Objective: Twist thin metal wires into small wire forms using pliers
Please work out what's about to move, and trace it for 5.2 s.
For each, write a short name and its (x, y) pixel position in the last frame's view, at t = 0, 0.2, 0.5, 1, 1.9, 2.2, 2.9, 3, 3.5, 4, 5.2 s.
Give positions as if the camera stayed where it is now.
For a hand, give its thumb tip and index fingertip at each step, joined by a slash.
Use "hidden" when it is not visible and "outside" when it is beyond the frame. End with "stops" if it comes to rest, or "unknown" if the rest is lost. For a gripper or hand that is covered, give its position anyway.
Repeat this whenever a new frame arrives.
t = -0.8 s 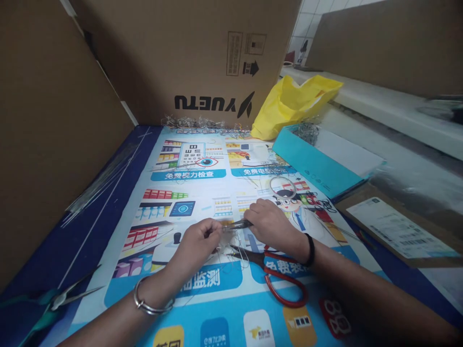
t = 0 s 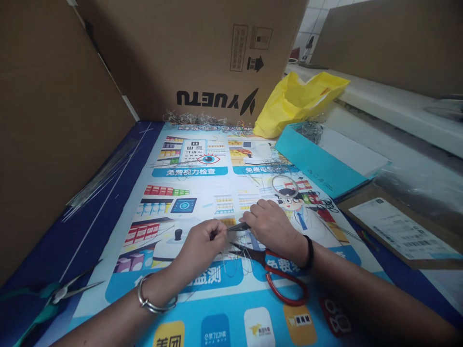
yellow-handled needle-nose pliers: (246, 226) (246, 223) (257, 214) (255, 221) (259, 222) (259, 225) (260, 225) (261, 226) (261, 227) (261, 228) (252, 235)
left hand: (225, 235)/(223, 241) (225, 233)/(223, 238) (225, 226)/(220, 233) (228, 228)/(222, 236) (233, 232)/(226, 237) (235, 235)/(226, 240) (232, 236)/(232, 228) (232, 235)/(233, 228) (232, 232)/(234, 231) (232, 233)/(232, 231) (226, 227)/(228, 230)
right hand: (248, 220)/(250, 222) (251, 220)/(250, 221) (253, 214)/(252, 216) (242, 226)/(242, 228) (246, 231)/(245, 229) (244, 236)/(243, 235) (246, 236)/(244, 233) (246, 237)/(243, 233) (246, 237)/(244, 233) (246, 241)/(245, 237) (238, 246)/(238, 242)

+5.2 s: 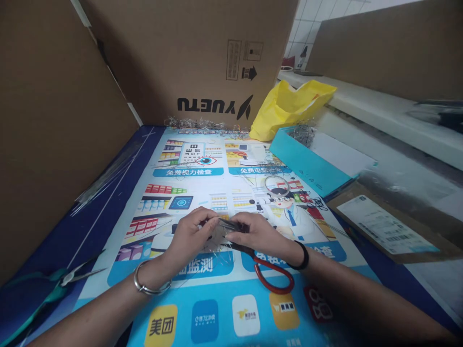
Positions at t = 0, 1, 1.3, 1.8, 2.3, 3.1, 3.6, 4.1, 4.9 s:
yellow-handled needle-nose pliers: (241, 227) (251, 210) (249, 209) (240, 220) (237, 226) (238, 225) (239, 225) (236, 229) (236, 230)
left hand: (217, 219)/(219, 223) (212, 215)/(213, 220) (211, 215)/(212, 218) (205, 215)/(209, 216) (209, 220)/(214, 220) (210, 222)/(215, 222) (210, 221)/(215, 221) (211, 226)/(218, 225) (212, 226)/(218, 225)
right hand: (227, 237)/(229, 234) (239, 208)/(237, 218) (239, 211)/(236, 217) (235, 223)/(240, 219) (233, 230)/(238, 224) (236, 227)/(241, 222) (237, 228)/(241, 223) (235, 231)/(239, 227) (237, 230)/(241, 228)

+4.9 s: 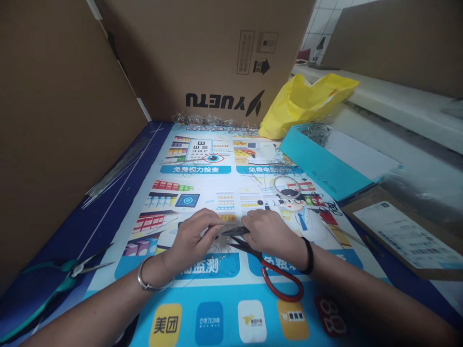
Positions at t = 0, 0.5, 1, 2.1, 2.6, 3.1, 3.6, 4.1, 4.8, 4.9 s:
yellow-handled needle-nose pliers: (243, 230) (233, 214) (238, 208) (242, 220) (249, 202) (244, 208) (251, 206) (258, 204) hidden hidden
thin silver wire form: (221, 244) (216, 226) (214, 222) (230, 227) (219, 229) (200, 209) (210, 195) (206, 194) (211, 194) (211, 195)
left hand: (218, 226)/(225, 226) (210, 210)/(215, 210) (207, 207)/(211, 206) (218, 229)/(224, 228) (217, 226)/(224, 227) (194, 190)/(197, 192) (201, 181)/(202, 183) (198, 181)/(198, 181) (205, 186)/(207, 185) (209, 190)/(208, 187)
right hand: (244, 231)/(248, 229) (235, 215)/(238, 213) (238, 209)/(241, 208) (241, 217)/(242, 222) (242, 206)/(245, 199) (240, 212)/(236, 202) (225, 198)/(224, 193) (214, 191)/(219, 196) (215, 188)/(219, 192) (214, 189)/(222, 193)

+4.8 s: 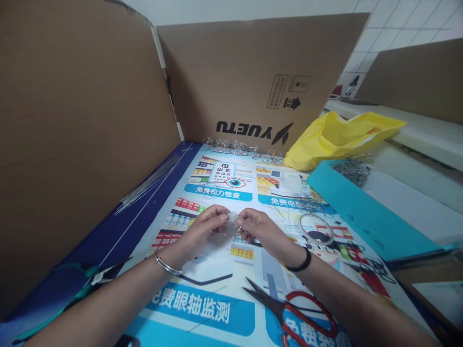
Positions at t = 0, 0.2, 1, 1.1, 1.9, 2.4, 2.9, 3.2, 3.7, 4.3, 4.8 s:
left hand: (227, 216)/(229, 215) (230, 220)/(229, 217) (231, 225)/(231, 221) (230, 226)/(235, 220) (229, 226)/(229, 228) (227, 222)/(229, 228) (231, 224)/(230, 225) (232, 222)/(232, 220) (231, 224)/(230, 219) (227, 223)/(224, 225) (226, 220)/(226, 220)
right hand: (236, 220)/(240, 225) (236, 221)/(242, 226) (239, 226)/(248, 222) (239, 227)/(245, 220) (243, 221)/(245, 215) (243, 213)/(238, 217) (242, 215)/(238, 213) (243, 217)/(240, 212) (244, 222)/(244, 213) (240, 220)/(240, 214) (242, 218)/(240, 212)

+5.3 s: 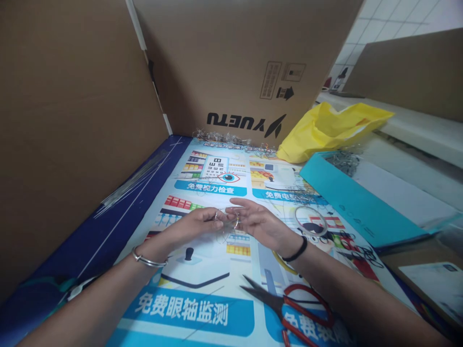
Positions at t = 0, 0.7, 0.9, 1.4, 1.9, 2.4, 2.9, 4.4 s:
thin silver wire form: (230, 223) (226, 222) (226, 224) (220, 228) (221, 228) (226, 230) (224, 229) (217, 225)
left hand: (225, 224)/(228, 224) (218, 222)/(223, 212) (218, 221)/(225, 210) (212, 227)/(221, 216) (210, 217)/(223, 210) (220, 236)/(222, 213) (213, 229)/(219, 211) (210, 221)/(213, 224)
right hand: (243, 223)/(233, 203) (232, 217)/(229, 209) (230, 215)/(228, 212) (227, 222)/(223, 217) (230, 223)/(221, 220) (240, 227)/(229, 221) (238, 226)/(231, 218) (226, 227)/(211, 219)

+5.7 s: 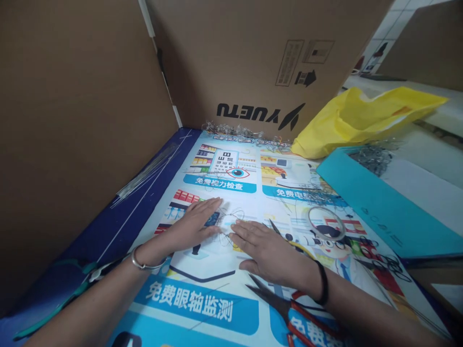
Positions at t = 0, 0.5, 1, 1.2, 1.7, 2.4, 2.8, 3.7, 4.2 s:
thin silver wire form: (229, 226) (231, 226) (232, 226) (232, 228) (236, 227) (236, 229) (237, 228) (238, 223) (236, 224)
left hand: (218, 229)/(223, 202) (217, 228)/(228, 220) (220, 235)/(229, 216) (222, 235)/(229, 216) (218, 233)/(232, 225) (219, 231)/(231, 226) (220, 232)/(232, 227) (219, 229)/(227, 219) (221, 236)/(228, 216)
right hand: (240, 268)/(229, 239) (237, 264)/(228, 236) (241, 263)/(233, 241) (245, 236)/(240, 231) (234, 206)/(234, 208) (236, 206)/(234, 206) (237, 205)/(234, 204) (251, 213)/(247, 207) (249, 221)/(245, 213)

